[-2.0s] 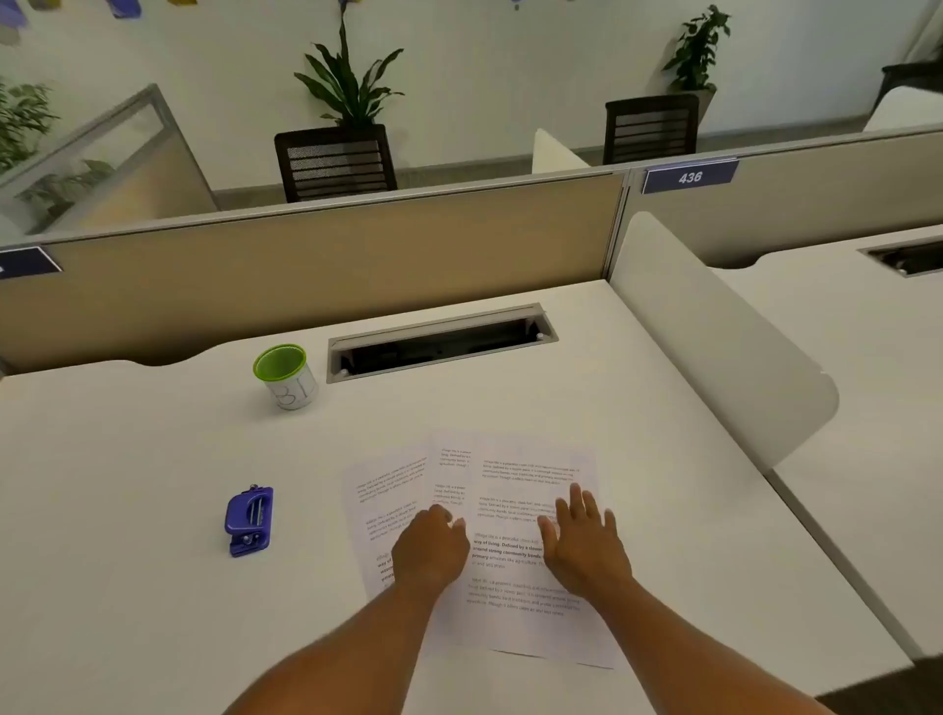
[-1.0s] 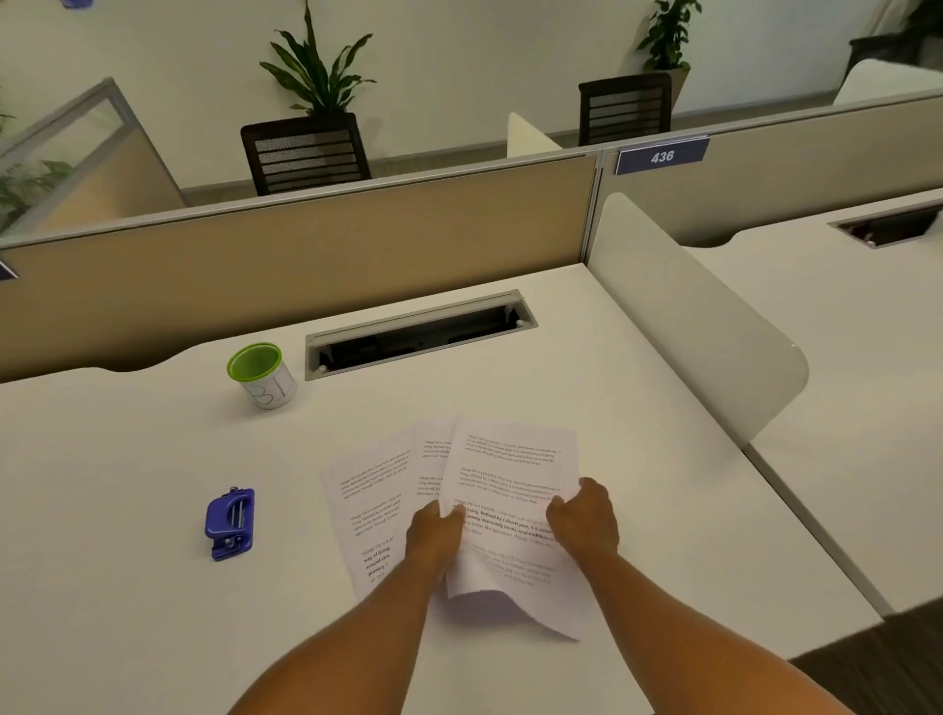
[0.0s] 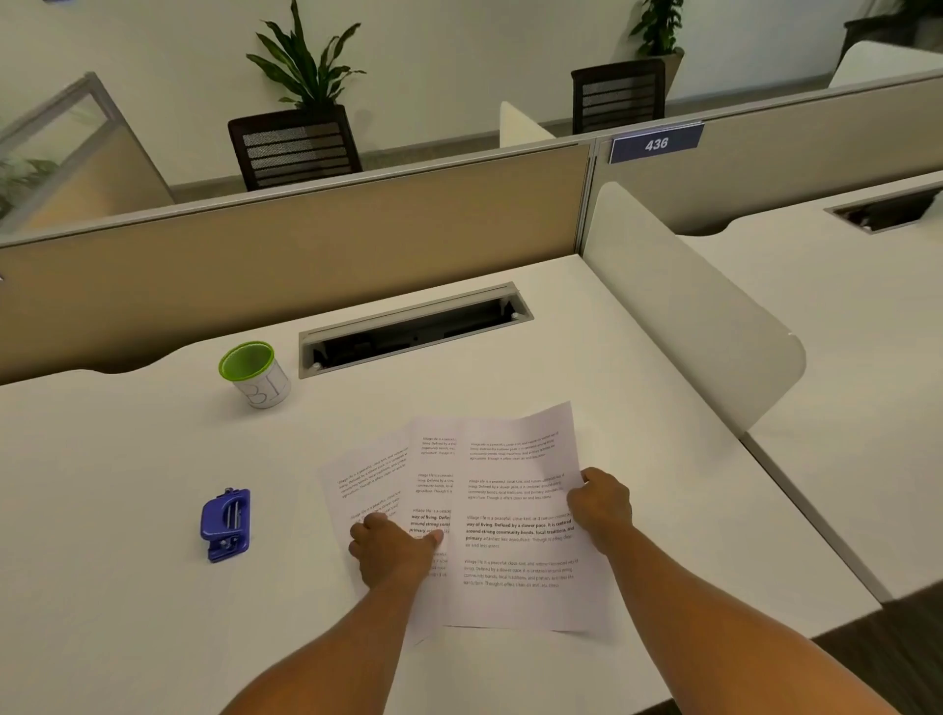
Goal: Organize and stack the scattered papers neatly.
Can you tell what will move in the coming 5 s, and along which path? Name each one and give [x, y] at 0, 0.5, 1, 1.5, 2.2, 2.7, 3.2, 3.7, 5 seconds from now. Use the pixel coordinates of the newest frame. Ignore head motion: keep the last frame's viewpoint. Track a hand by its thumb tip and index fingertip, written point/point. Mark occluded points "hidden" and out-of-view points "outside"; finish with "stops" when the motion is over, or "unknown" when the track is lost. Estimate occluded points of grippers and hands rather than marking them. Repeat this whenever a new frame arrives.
printed paper sheet: [525, 519] [520, 510] [498, 501] [541, 546] hidden hidden [497, 606] hidden hidden
printed paper sheet: [436, 513] [432, 495] [384, 375] [471, 472] [471, 488] [482, 512] [489, 505] [475, 545] hidden
printed paper sheet: [368, 497] [368, 497] [368, 497] [368, 497] [368, 497] [374, 535] [343, 498] [390, 455] [382, 411]
left hand: [441, 532]/[378, 525] [394, 487]/[380, 484] [326, 407]/[332, 408] [417, 450]/[396, 448] [386, 486]/[367, 492] [410, 537]/[340, 558] [319, 460]/[309, 460] [365, 404]/[368, 407] [384, 386]/[368, 363]
right hand: [583, 497]/[570, 491] [578, 489]/[569, 485] [560, 483]/[550, 481] [530, 459]/[533, 453] [535, 480]/[525, 458] [548, 492]/[537, 472] [553, 480]/[541, 463] [521, 465]/[515, 443] [470, 380]/[476, 365]

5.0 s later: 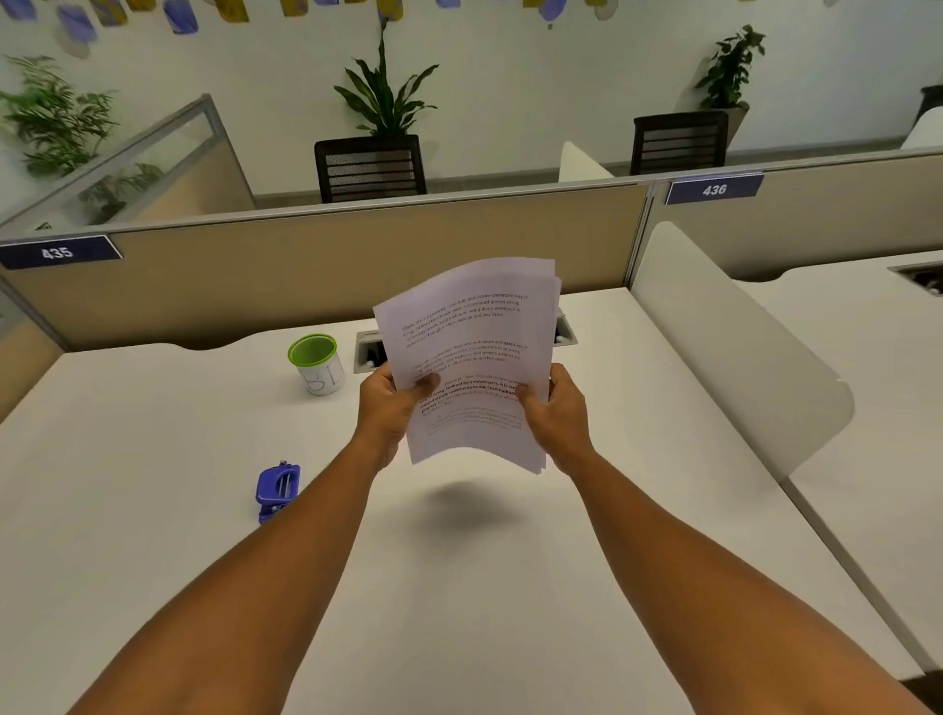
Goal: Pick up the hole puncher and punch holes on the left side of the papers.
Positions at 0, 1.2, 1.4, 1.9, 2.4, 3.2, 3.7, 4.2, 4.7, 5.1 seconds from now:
printed paper sheet: [474, 366] [493, 378] [500, 361] [487, 360] [471, 375] [469, 428] [474, 449] [492, 417] [474, 391] [482, 387]
left hand: [441, 380]/[429, 358] [418, 412]/[397, 402] [413, 410]/[395, 403] [431, 403]/[418, 390] [406, 393]/[391, 383] [413, 435]/[399, 427] [407, 446]/[398, 434] [395, 423]/[380, 417] [452, 407]/[436, 394] [449, 394]/[439, 380]
right hand: [518, 384]/[525, 372] [529, 412]/[536, 390] [530, 406]/[540, 385] [526, 416]/[538, 396] [545, 408]/[552, 399] [545, 448]/[546, 433] [556, 447]/[553, 437] [563, 444]/[568, 430] [523, 453]/[530, 431] [541, 433]/[551, 418]

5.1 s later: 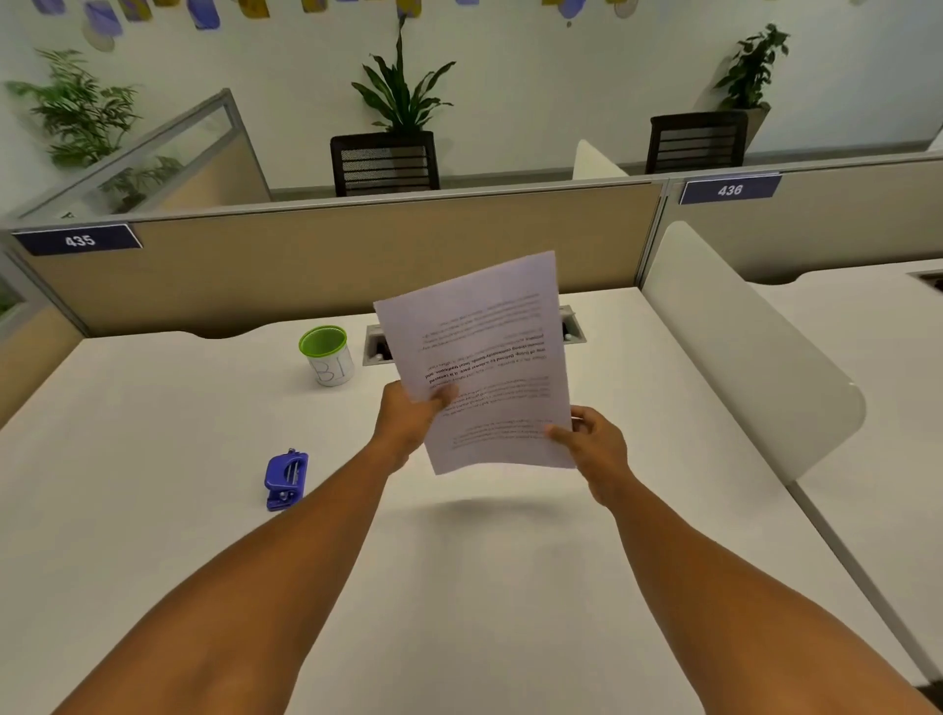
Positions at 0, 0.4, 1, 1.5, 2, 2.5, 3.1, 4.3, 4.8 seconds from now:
printed paper sheet: [485, 372] [492, 416] [492, 422] [499, 421] [528, 379] [526, 357] [509, 365] [490, 440] [493, 430]
left hand: [456, 387]/[446, 372] [461, 408]/[452, 394] [447, 419]/[442, 401] [446, 410]/[437, 396] [435, 410]/[424, 399] [448, 403]/[441, 391] [445, 404]/[438, 391] [418, 414]/[411, 404] [424, 439]/[415, 420]
right hand: [546, 428]/[556, 413] [540, 445]/[538, 426] [532, 439]/[533, 414] [545, 412]/[545, 400] [565, 400]/[573, 387] [553, 391]/[568, 371] [566, 392]/[585, 376] [569, 414]/[576, 414] [568, 437]/[571, 419]

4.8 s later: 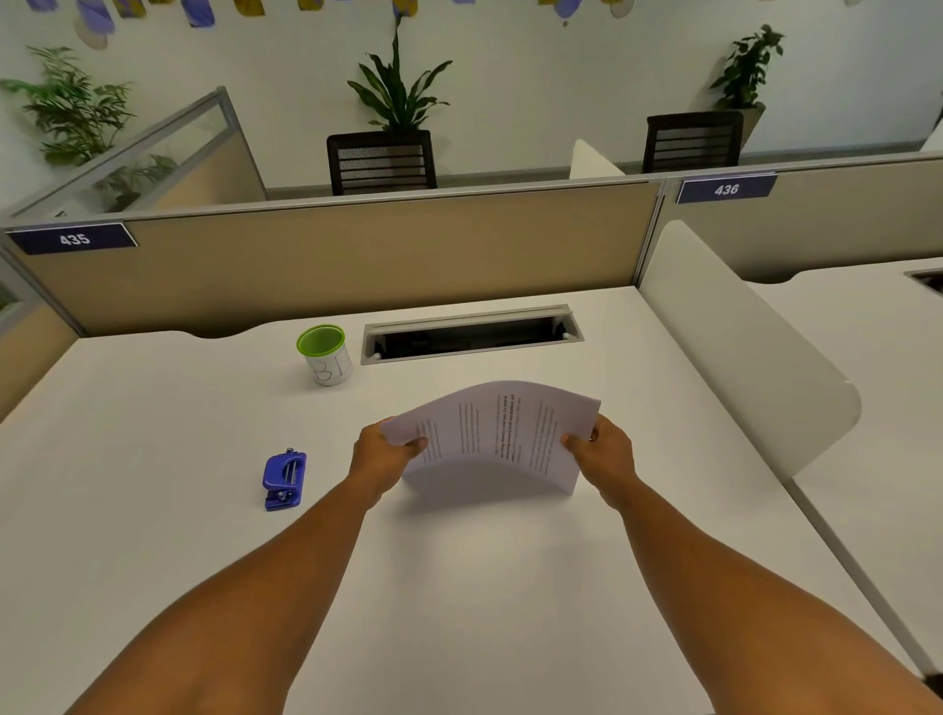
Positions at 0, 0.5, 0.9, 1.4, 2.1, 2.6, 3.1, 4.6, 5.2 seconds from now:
printed paper sheet: [492, 429] [497, 423] [512, 393] [493, 382] [480, 395] [492, 438] [495, 457] [482, 459] [474, 451]
blue hole puncher: [284, 479] [284, 479] [284, 479] [284, 479] [284, 479] [284, 479] [284, 479] [304, 469] [381, 452]
left hand: [423, 438]/[414, 419] [408, 399]/[390, 386] [422, 397]/[411, 391] [468, 396]/[454, 383] [451, 399]/[444, 388] [462, 431]/[457, 422] [457, 443]/[453, 441] [288, 460]/[287, 479] [376, 445]/[372, 455]
right hand: [567, 436]/[570, 418] [582, 414]/[585, 405] [587, 431]/[587, 416] [558, 432]/[567, 413] [556, 428]/[558, 422] [546, 415]/[545, 414] [541, 429]/[537, 422] [530, 435]/[525, 427] [522, 427]/[517, 420]

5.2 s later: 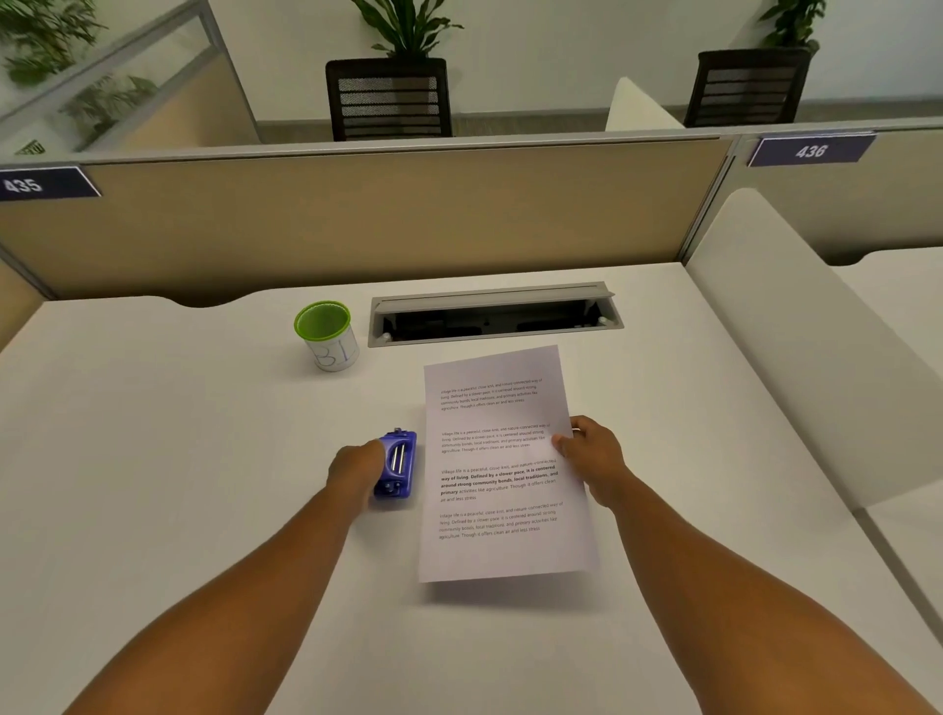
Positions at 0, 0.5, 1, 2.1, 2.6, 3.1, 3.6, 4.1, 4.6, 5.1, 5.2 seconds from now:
printed paper sheet: [501, 463] [500, 465] [504, 479] [505, 496] stops
blue hole puncher: [395, 463] [422, 463] [430, 478] [431, 484] [430, 483] [430, 483] [430, 483] [430, 485] [430, 485] [434, 491] [434, 491]
left hand: [388, 452]/[383, 462] [407, 443]/[409, 452] [416, 463]/[412, 477] [429, 471]/[417, 485] [434, 474]/[412, 470] [429, 476]/[408, 473] [431, 477]/[406, 472] [431, 476]/[401, 471] [437, 473]/[404, 464] [410, 470]/[391, 480] [394, 497]/[388, 500]
right hand: [561, 442]/[554, 431] [559, 443]/[553, 434] [561, 454]/[555, 444] [570, 453]/[575, 445] [519, 476]/[519, 471] [512, 482]/[513, 482] [503, 488]/[508, 486] [489, 500]/[507, 484] [490, 501]/[506, 484] [508, 490]/[516, 482] [513, 492]/[521, 483]

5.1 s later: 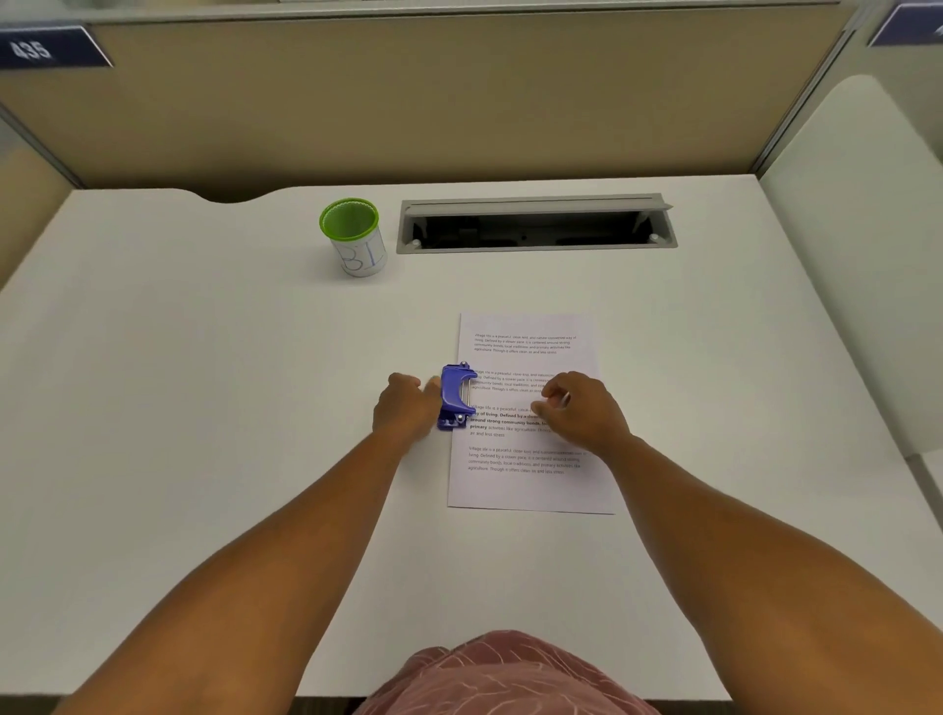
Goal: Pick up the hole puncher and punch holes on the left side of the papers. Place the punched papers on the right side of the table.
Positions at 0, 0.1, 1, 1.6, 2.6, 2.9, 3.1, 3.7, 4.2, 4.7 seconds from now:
printed paper sheet: [528, 410] [528, 410] [543, 417] [569, 431] [619, 271] [595, 334] [596, 335] [623, 343] [661, 344] [700, 358]
left hand: [436, 379]/[417, 388] [419, 404]/[413, 407] [463, 449]/[443, 433] [514, 442]/[518, 430] [548, 325]/[542, 298] [538, 388]/[531, 351] [523, 377]/[520, 351] [553, 333]/[539, 339] [582, 324]/[579, 326] [639, 353]/[633, 353]
right hand: [535, 406]/[544, 399] [540, 408]/[549, 400] [574, 447]/[574, 421] [603, 451]/[606, 436] [692, 309]/[706, 302] [670, 378]/[677, 352] [683, 370]/[682, 352] [715, 364]/[710, 344] [753, 368]/[744, 345] [790, 360]/[778, 340]

